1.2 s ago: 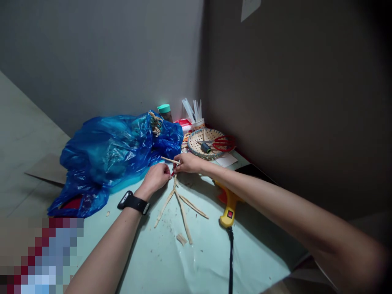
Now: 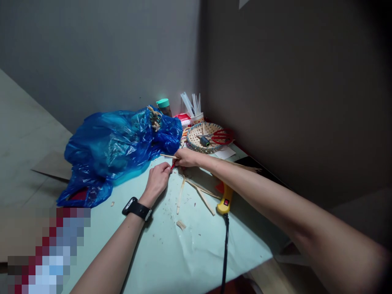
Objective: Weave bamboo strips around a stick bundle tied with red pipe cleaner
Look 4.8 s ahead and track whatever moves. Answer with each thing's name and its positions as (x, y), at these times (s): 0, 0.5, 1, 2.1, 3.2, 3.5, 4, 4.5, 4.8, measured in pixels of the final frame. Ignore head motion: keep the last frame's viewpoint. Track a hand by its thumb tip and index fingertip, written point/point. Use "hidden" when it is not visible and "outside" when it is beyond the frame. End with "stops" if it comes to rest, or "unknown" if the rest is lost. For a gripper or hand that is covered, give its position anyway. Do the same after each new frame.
long bamboo strip: (171, 157) (167, 161) (171, 158) (190, 178) (194, 217) (193, 214) (189, 206) (182, 208) (179, 203)
right hand: (177, 165)/(174, 166) (173, 165)/(176, 166) (176, 164)/(174, 164) (193, 180)/(199, 185) (177, 192)/(186, 208) (176, 190)/(185, 208) (186, 177)/(191, 183) (189, 176)/(188, 181) (185, 180)/(189, 187)

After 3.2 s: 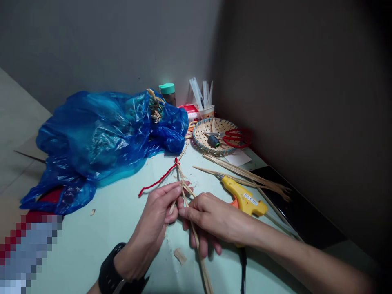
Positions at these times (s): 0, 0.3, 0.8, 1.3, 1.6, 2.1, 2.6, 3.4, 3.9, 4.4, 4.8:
long bamboo strip: (200, 253) (199, 248) (194, 234) (183, 235) (180, 227) (172, 224) (170, 218) (172, 213) (172, 223) (159, 253) (150, 264)
left hand: (185, 186)/(190, 189) (189, 188)/(192, 187) (189, 189)/(183, 185) (190, 190)/(186, 192) (190, 190)/(186, 190) (188, 189)/(186, 193) (190, 187)/(187, 191) (188, 183)/(189, 187) (188, 188)/(185, 198) (189, 193)/(186, 198) (185, 192)/(179, 208)
right hand: (179, 211)/(189, 234) (178, 209)/(187, 233) (192, 191)/(196, 197) (195, 188)/(193, 194) (190, 193)/(194, 203) (197, 193)/(199, 204) (198, 194)/(198, 205) (196, 192)/(204, 204) (199, 213)/(191, 213) (183, 198)/(187, 197) (181, 190)/(184, 198)

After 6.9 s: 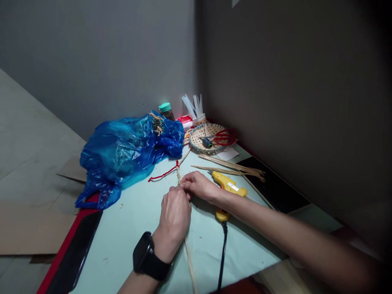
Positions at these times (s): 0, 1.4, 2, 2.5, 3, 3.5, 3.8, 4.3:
long bamboo strip: (189, 255) (216, 230) (234, 250) (236, 222) (227, 217) (224, 216) stops
left hand: (182, 193)/(185, 196) (185, 186)/(183, 194) (183, 189)/(186, 190) (182, 190)/(181, 189) (183, 190)/(182, 192) (181, 192)/(181, 196) (180, 189)/(182, 196) (184, 189)/(186, 194)
right hand: (182, 187)/(181, 192) (189, 186)/(192, 192) (185, 203)/(184, 199) (176, 192)/(182, 197) (187, 188)/(186, 197) (182, 188)/(186, 198) (184, 187)/(188, 198) (182, 187)/(184, 197)

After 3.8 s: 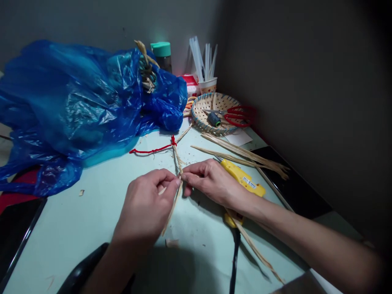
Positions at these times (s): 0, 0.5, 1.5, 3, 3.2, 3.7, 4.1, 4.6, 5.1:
long bamboo strip: (244, 232) (248, 230) hidden (185, 255) (184, 258) (177, 256) (172, 255) (161, 263) (150, 270)
left hand: (180, 180)/(181, 190) (189, 183)/(189, 188) (188, 179)/(192, 179) (179, 184)/(184, 193) (180, 185)/(182, 195) (200, 201)/(204, 206) (125, 158)/(120, 155) (187, 181)/(184, 196) (189, 185)/(192, 189)
right hand: (185, 177)/(189, 193) (185, 179)/(186, 193) (194, 180)/(192, 181) (185, 182)/(193, 195) (187, 183)/(195, 197) (188, 187)/(191, 199) (185, 185)/(185, 197) (194, 184)/(198, 197) (188, 213)/(183, 204)

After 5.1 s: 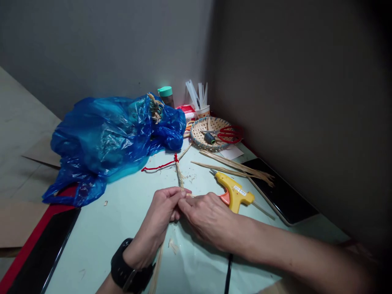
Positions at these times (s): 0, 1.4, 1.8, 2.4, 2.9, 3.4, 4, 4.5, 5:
braided strip bundle tied with red pipe cleaner: (180, 176) (183, 182) (184, 183) (180, 182) (179, 181) (179, 182) (180, 185) (180, 184) (179, 182)
long bamboo strip: (159, 260) hidden (230, 255) (210, 250) (226, 244) (243, 238) (249, 244) (240, 236) (241, 238)
left hand: (188, 192)/(191, 197) (194, 217)/(197, 213) (185, 194)/(182, 196) (187, 196)/(184, 202) (186, 197)/(189, 203) (187, 201)/(186, 199) (183, 202)/(182, 207) (196, 219)/(203, 218) (187, 193)/(182, 196)
right hand: (188, 216)/(185, 210) (186, 200)/(196, 208) (186, 198)/(186, 207) (188, 197)/(188, 200) (191, 220)/(185, 212) (181, 202)/(185, 209) (186, 199)/(188, 206) (185, 197)/(185, 207) (182, 196)/(186, 209)

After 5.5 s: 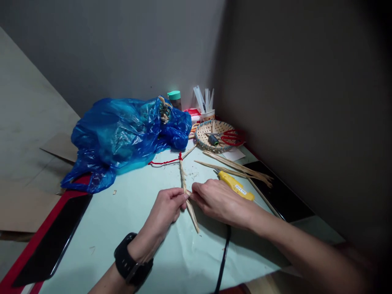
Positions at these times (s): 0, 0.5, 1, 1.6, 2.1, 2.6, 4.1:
long bamboo strip: (214, 235) (192, 242) (170, 250) (177, 252) (172, 248) (166, 243) (157, 249)
pointed bamboo strip: (224, 170) (224, 170) (224, 170) (224, 170) (224, 170) (224, 170) (204, 159)
left hand: (191, 193)/(188, 203) (188, 195)/(187, 205) (190, 196)/(191, 198) (181, 194)/(181, 201) (196, 211)/(203, 221) (193, 194)/(191, 197) (190, 191)/(186, 197)
right hand: (193, 194)/(200, 201) (192, 204)/(194, 205) (187, 187)/(193, 198) (186, 193)/(194, 207) (187, 194)/(184, 200) (186, 194)/(187, 204) (203, 156)/(203, 159)

